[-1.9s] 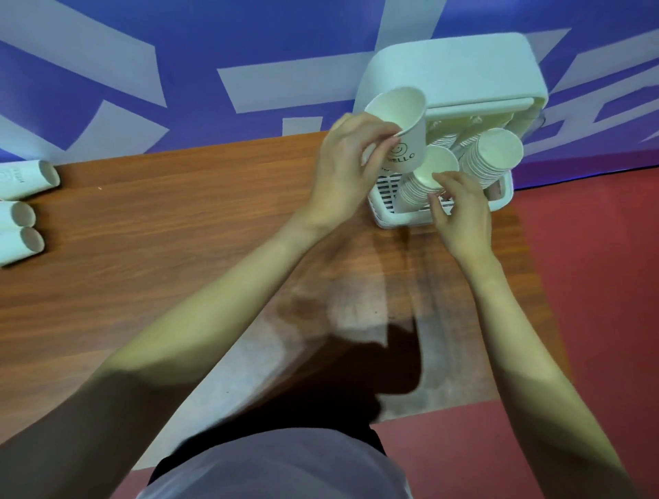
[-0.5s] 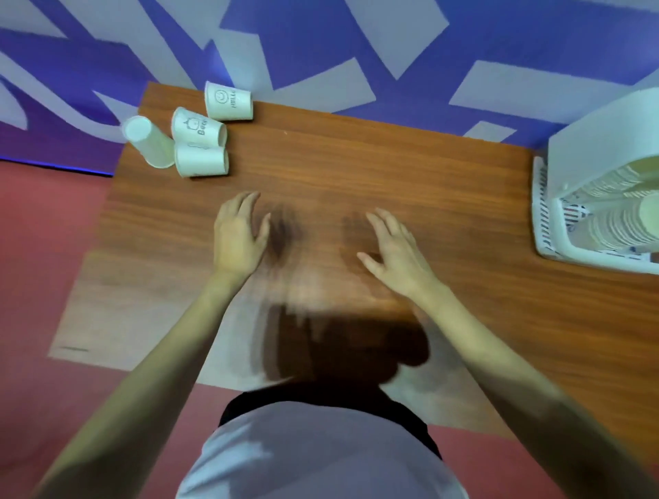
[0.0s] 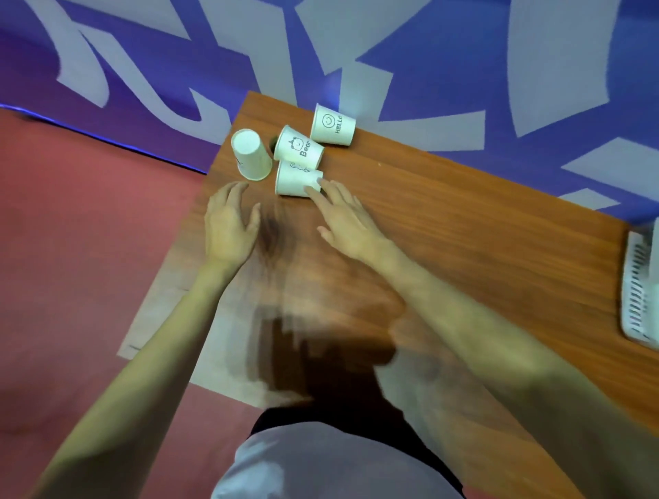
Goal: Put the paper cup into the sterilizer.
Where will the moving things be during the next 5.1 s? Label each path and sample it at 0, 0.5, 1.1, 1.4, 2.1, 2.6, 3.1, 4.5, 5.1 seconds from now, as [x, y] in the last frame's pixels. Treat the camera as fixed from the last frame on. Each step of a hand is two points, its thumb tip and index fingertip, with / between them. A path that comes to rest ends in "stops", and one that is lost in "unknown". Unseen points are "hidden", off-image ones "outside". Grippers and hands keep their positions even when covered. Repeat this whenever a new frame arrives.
white paper cup: [298, 180] [297, 186] [399, 239] [464, 267] outside outside outside hidden hidden
white Bear paper cup: [299, 148] [299, 148] [312, 157] [350, 188] [627, 277] outside outside hidden hidden
left hand: [256, 205]/[246, 185] [256, 171]/[249, 148] [303, 156]/[300, 137] [343, 192]/[346, 176] [651, 296]/[657, 290] outside outside [578, 314]/[598, 289] [283, 222]/[279, 192]

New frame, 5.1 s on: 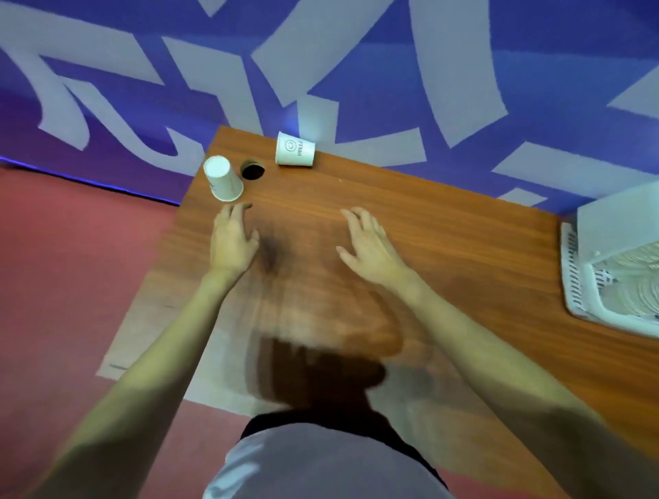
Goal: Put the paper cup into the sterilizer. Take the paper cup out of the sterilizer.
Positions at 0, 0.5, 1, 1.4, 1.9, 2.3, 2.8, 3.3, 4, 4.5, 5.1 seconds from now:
white HELLO paper cup: [295, 150] [286, 148] [306, 172] [373, 223] [470, 289] [601, 350] outside outside outside outside outside
white paper cup: [222, 178] [229, 180] [254, 183] [309, 238] [363, 272] [494, 322] outside outside outside outside [652, 273]
stack of white paper cups: [633, 295] [633, 295] [633, 295] [633, 295] [633, 295] [633, 295] [633, 295] [633, 295] [633, 295] [633, 295] [652, 281]
left hand: [253, 231]/[247, 206] [216, 175]/[225, 148] [243, 189]/[226, 173] [307, 251]/[291, 212] [374, 292]/[361, 259] [518, 356]/[505, 298] outside outside outside outside outside/[646, 271]
right hand: [339, 246]/[345, 208] [296, 168]/[265, 142] [305, 178]/[301, 157] [366, 238]/[377, 213] [466, 305]/[480, 264] [601, 373]/[623, 332] outside outside outside outside outside

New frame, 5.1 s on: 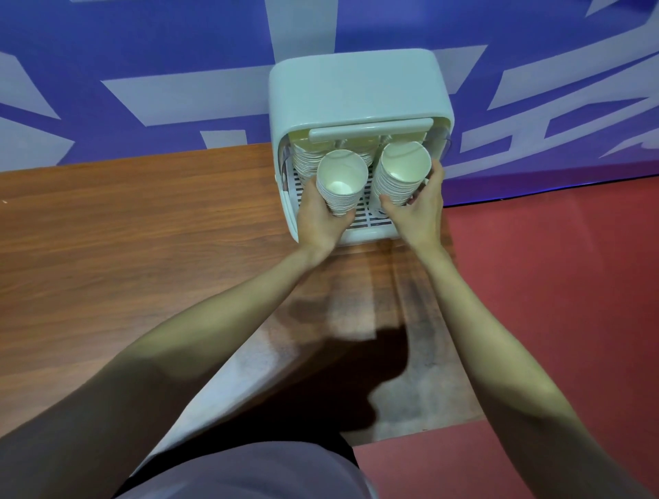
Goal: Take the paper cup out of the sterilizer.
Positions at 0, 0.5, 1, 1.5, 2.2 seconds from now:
white HELLO paper cup: [405, 165] [394, 159] stops
clear sterilizer lid with white handle: [369, 134] [369, 134] [369, 134] [369, 145] [366, 192]
left hand: [355, 208]/[323, 178] [354, 207]/[320, 176] [306, 173]/[308, 159] [313, 156]/[317, 147] [268, 240]/[263, 216]
right hand: [379, 196]/[424, 160] [373, 189]/[413, 153] [415, 154]/[436, 116] [411, 154]/[408, 137] [397, 237]/[398, 223]

